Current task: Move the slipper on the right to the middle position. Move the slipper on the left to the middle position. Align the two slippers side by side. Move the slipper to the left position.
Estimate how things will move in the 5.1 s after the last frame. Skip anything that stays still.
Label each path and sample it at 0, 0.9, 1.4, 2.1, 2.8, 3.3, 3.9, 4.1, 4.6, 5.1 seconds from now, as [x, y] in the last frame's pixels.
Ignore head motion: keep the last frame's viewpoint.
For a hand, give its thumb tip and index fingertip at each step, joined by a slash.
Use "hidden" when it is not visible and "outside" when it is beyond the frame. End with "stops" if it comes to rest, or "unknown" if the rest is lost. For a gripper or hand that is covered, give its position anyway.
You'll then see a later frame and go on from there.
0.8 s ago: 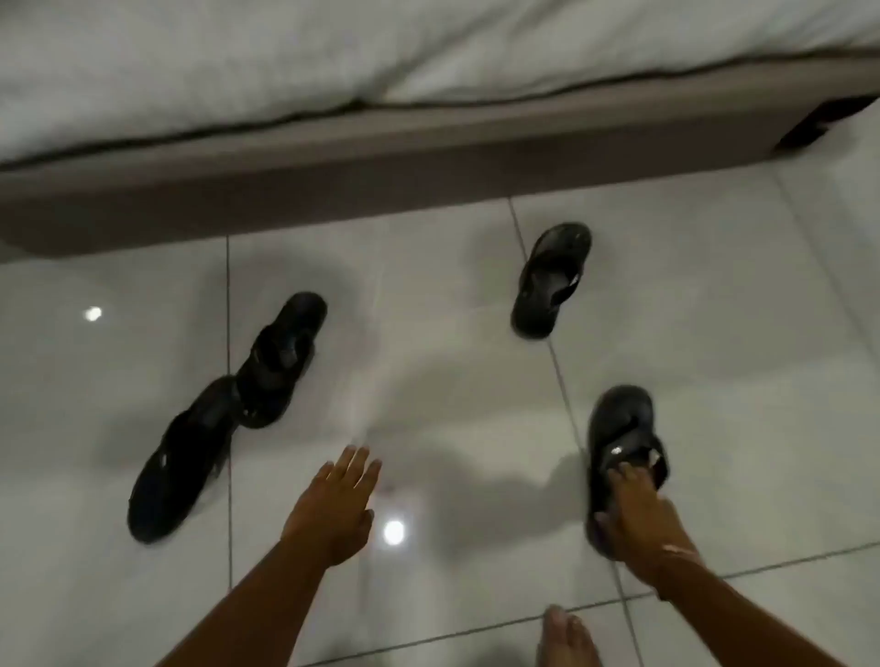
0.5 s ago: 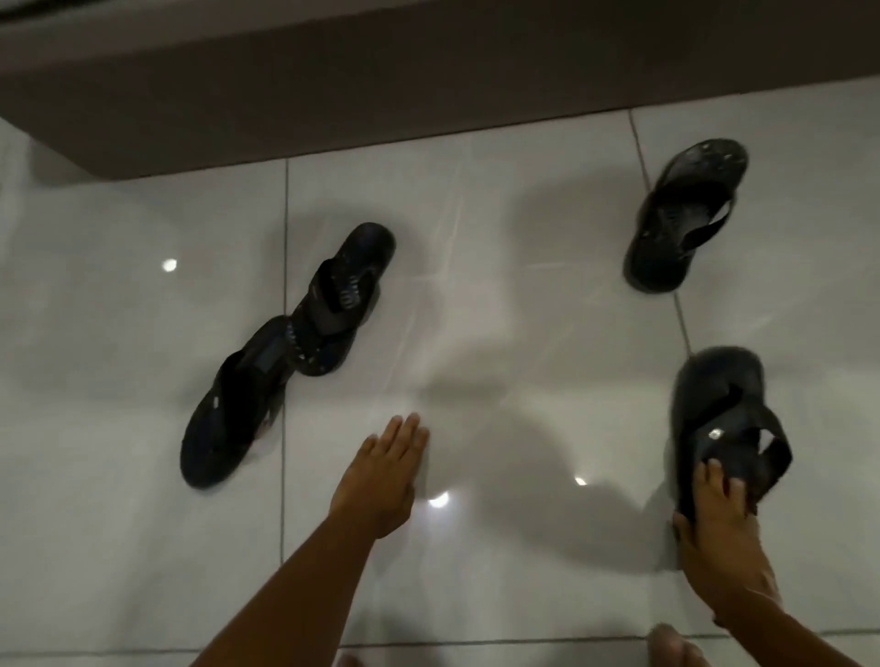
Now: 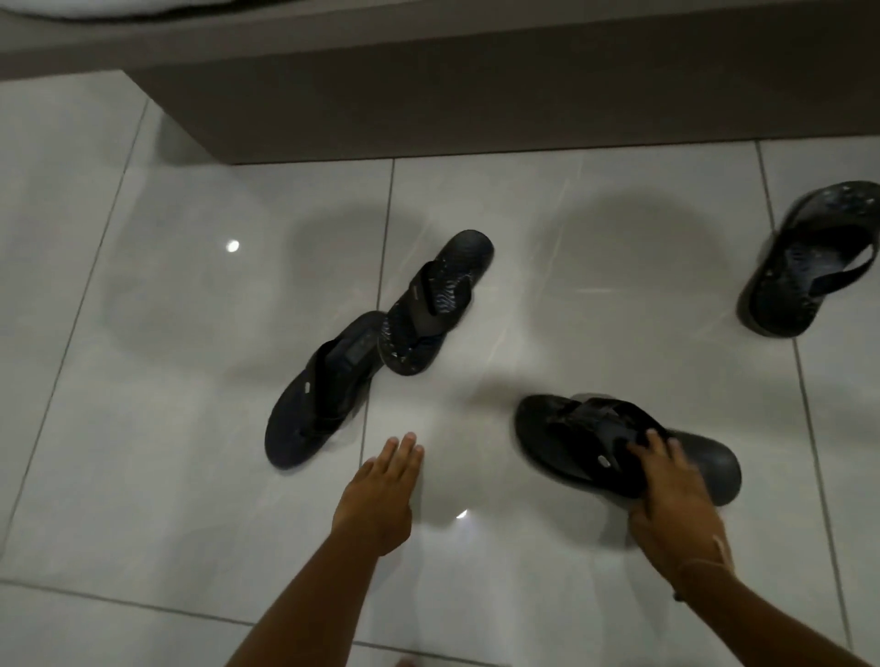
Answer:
large black flip-flop: [626, 448] [438, 475] [438, 475] [438, 475] [438, 475] [438, 475] [422, 455] [368, 433] [328, 439] [330, 433]
large black flip-flop: [325, 389] [325, 389] [325, 389] [325, 389] [325, 389] [325, 389] [320, 403] [309, 415] [267, 436] [265, 428]
small speckled black flip-flop: [435, 303] [446, 293] [519, 277] [668, 381] [766, 428] [778, 426] stops
small speckled black flip-flop: [814, 257] [814, 257] [767, 332] [779, 402] outside outside hidden hidden hidden hidden
left hand: [400, 494]/[415, 439] [425, 334]/[428, 295] [518, 317]/[520, 272] [710, 426]/[690, 367] [776, 488]/[792, 402] [444, 428]/[463, 370] [279, 464]/[310, 399] [272, 477]/[301, 410] [240, 496]/[261, 428] [254, 500]/[272, 419]
right hand: [644, 508]/[629, 449] [707, 367]/[706, 315] [837, 421]/[829, 374] [793, 428]/[842, 371] [873, 537]/outside [575, 533]/[591, 475] [391, 542]/[406, 457] [351, 481]/[339, 417] [313, 487]/[303, 423] [341, 494]/[318, 425]

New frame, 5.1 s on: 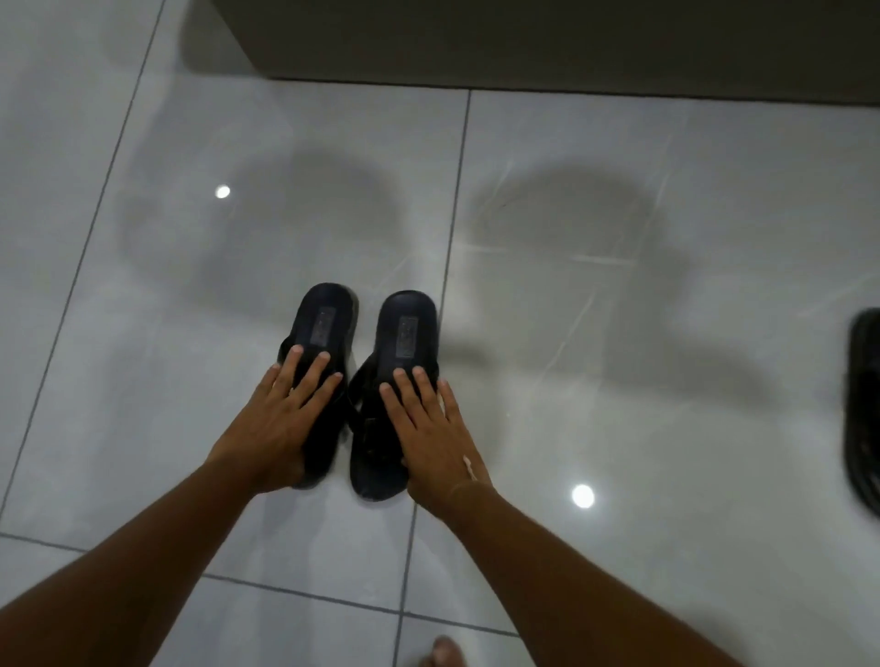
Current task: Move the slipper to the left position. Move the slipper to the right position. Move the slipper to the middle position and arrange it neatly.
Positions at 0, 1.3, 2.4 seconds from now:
small speckled black flip-flop: [865, 410] outside hidden
left hand: [309, 463]/[332, 375] outside [305, 438]/[313, 342]
right hand: [409, 462]/[391, 385] outside [440, 451]/[451, 370]

